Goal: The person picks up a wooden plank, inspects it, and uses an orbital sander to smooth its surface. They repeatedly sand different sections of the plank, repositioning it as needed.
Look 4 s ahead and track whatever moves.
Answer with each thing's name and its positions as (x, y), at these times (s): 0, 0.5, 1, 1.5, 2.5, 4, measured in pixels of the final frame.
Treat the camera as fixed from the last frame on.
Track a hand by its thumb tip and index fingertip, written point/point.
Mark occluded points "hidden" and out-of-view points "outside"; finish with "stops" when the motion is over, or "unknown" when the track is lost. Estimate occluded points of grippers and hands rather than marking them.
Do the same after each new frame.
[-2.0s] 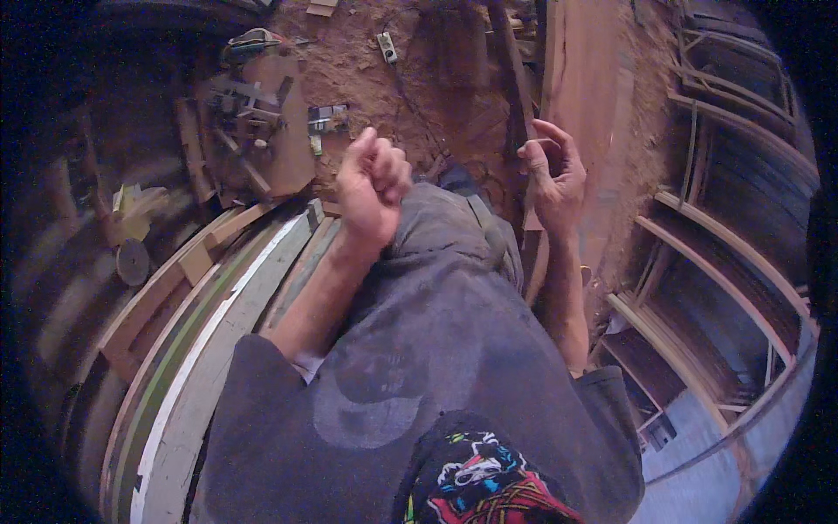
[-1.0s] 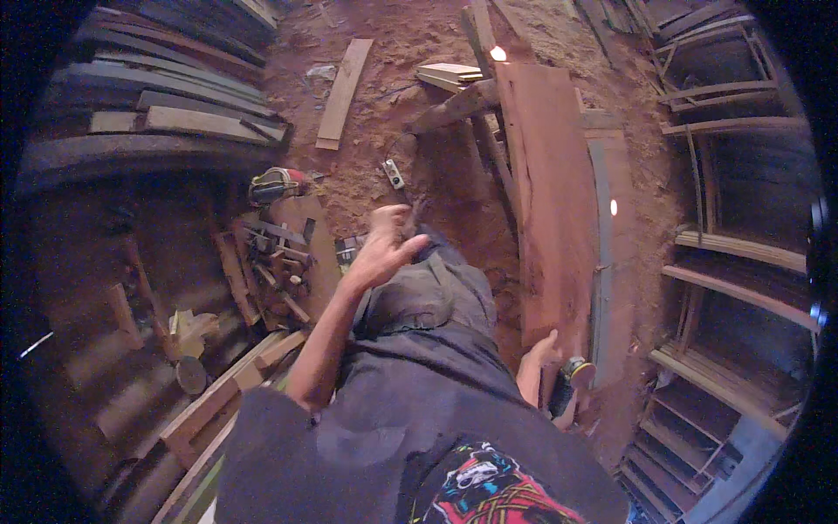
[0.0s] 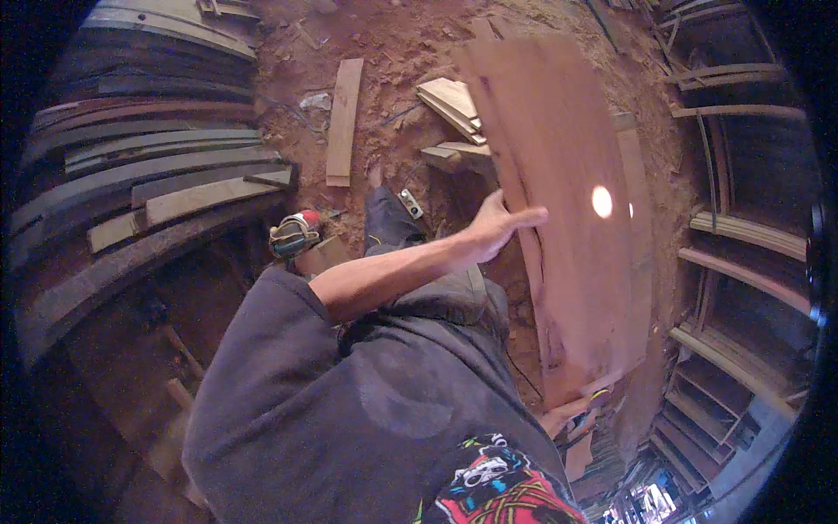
wide reddish plank with dark knots: (570, 210) (376, 96) (429, 78) (439, 89) stops
narrower pale plank with tenon ends: (343, 121) (343, 121) (343, 121) (343, 121) (355, 123) (469, 163)
left hand: (544, 211)/(539, 192) (320, 113)/(337, 125) (336, 176)/(334, 184) (357, 141)/(344, 146) (363, 134)/(343, 120) (406, 128)/(481, 139)
right hand: (598, 385)/(593, 372) (453, 136)/(457, 133) (463, 100)/(465, 102) (485, 80)/(501, 70) (544, 104)/(571, 88) (546, 310)/(555, 299)

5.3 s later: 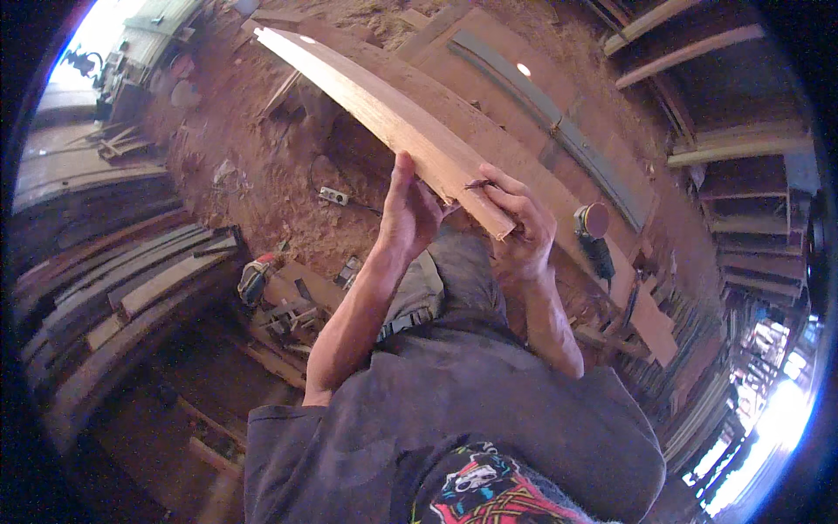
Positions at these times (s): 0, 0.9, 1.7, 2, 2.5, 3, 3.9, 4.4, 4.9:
narrower pale plank with tenon ends: (393, 118) (516, 139) (513, 144) (515, 153) (495, 177) (495, 172) (516, 165) (449, 120) (451, 127)
left hand: (394, 147)/(434, 141) (536, 164)/(523, 158) (524, 181)/(530, 170) (525, 188)/(528, 172) (489, 192)/(475, 183) (499, 190)/(485, 179) (497, 183)/(526, 165) (475, 140)/(461, 147) (479, 183)/(449, 182)
right hand: (475, 209)/(486, 191) (585, 208)/(610, 201) (583, 219)/(604, 207) (580, 229)/(601, 216) (588, 256)/(595, 237) (593, 221)/(580, 207) (605, 259)/(604, 197) (556, 184)/(546, 171) (601, 233)/(615, 217)

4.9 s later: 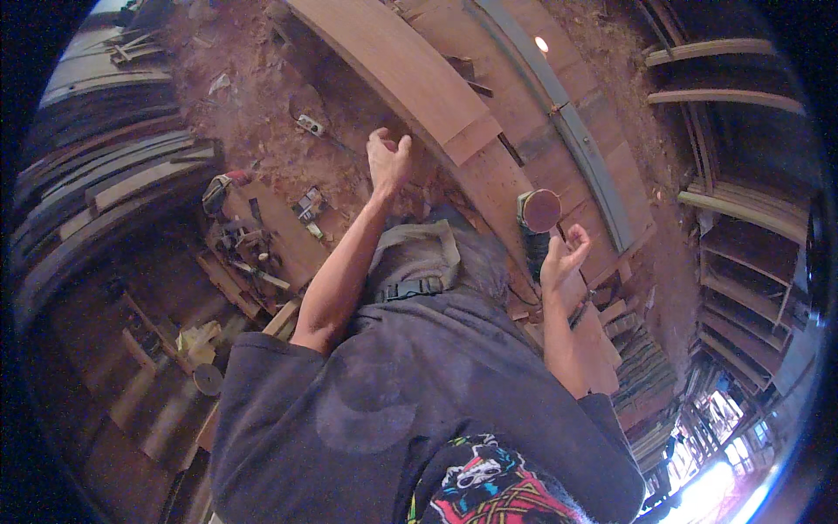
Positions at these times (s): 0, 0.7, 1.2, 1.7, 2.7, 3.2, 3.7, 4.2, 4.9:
narrower pale plank with tenon ends: (399, 68) (399, 68) (399, 68) (399, 68) (432, 57) (437, 71) stops
teal and silver power sander: (537, 228) (577, 200) (559, 192) (552, 201) (553, 182) (563, 186) stops
left hand: (413, 138)/(387, 130) (534, 250)/(530, 217) (521, 248)/(522, 198) (499, 258)/(523, 219) (463, 47)/(454, 14) (482, 55)/(468, 25) (482, 62)/(468, 29) (486, 64)/(471, 31) (489, 64)/(473, 31)
right hand: (545, 231)/(570, 220) (591, 209)/(558, 175) (550, 172)/(547, 170) (544, 185)/(528, 184) (513, 176)/(518, 187) (522, 181)/(525, 199) stops

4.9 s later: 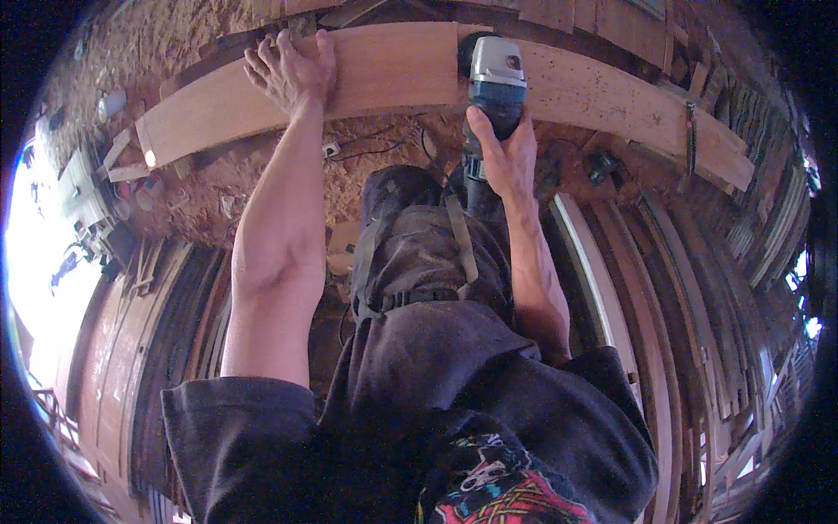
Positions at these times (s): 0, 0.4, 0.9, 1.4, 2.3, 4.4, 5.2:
teal and silver power sander: (496, 100) (497, 99) (494, 105) (492, 117) (511, 121) (498, 136) (500, 97)
right hand: (469, 112)/(496, 108) (469, 114)/(500, 108) (467, 120)/(498, 113) (465, 131)/(497, 123) (483, 135)/(509, 125) (472, 155)/(503, 144) (471, 112)/(500, 106)

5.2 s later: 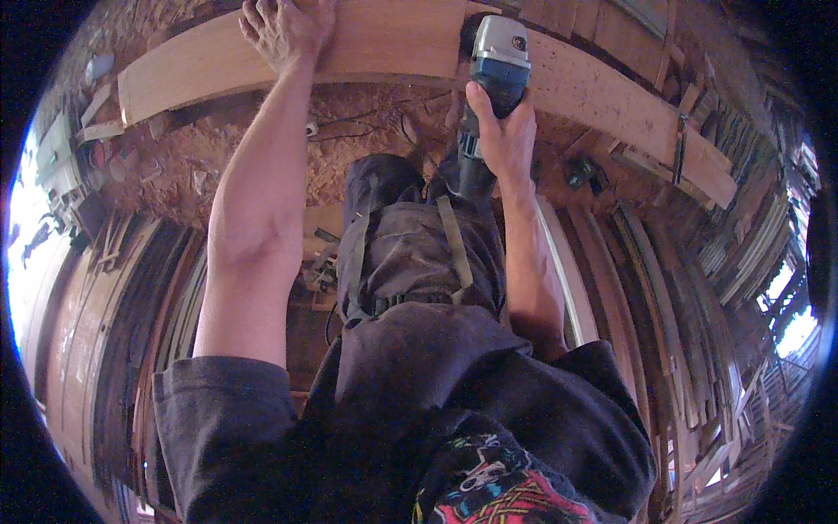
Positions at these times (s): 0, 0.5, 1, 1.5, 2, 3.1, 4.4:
teal and silver power sander: (498, 80) (490, 119) (489, 119) (493, 115) (495, 105) (493, 110) (482, 118)
right hand: (467, 89)/(495, 90) (461, 128)/(491, 123) (461, 130)/(490, 126) (463, 127)/(491, 124) (464, 118)/(495, 113) (464, 121)/(494, 114) (454, 131)/(487, 125)

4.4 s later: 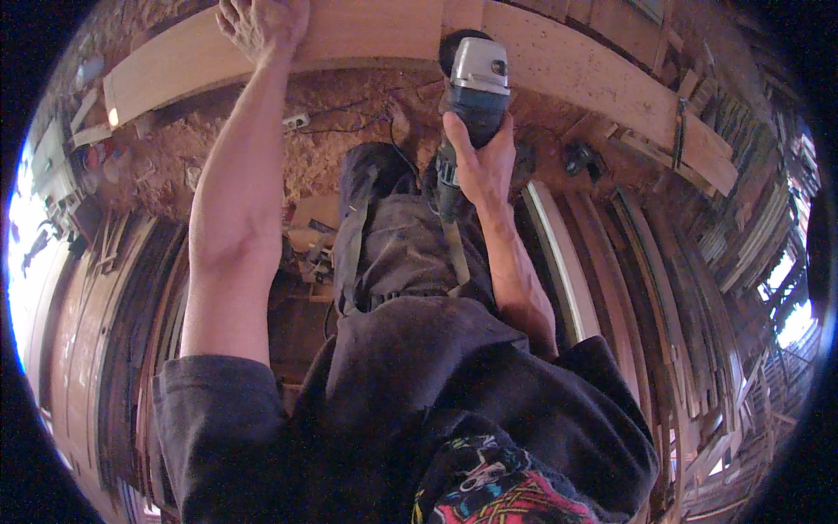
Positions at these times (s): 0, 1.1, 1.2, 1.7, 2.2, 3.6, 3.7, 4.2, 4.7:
teal and silver power sander: (477, 102) (486, 72) (490, 78) (484, 72) (470, 102) (488, 43) (488, 35) (495, 27) (523, 38)
right hand: (447, 116)/(482, 110) (453, 84)/(485, 82) (455, 87)/(486, 84) (453, 85)/(485, 84) (439, 115)/(477, 112) (457, 48)/(476, 52) (456, 43)/(473, 48) (468, 30)/(476, 39) (495, 35)/(505, 38)

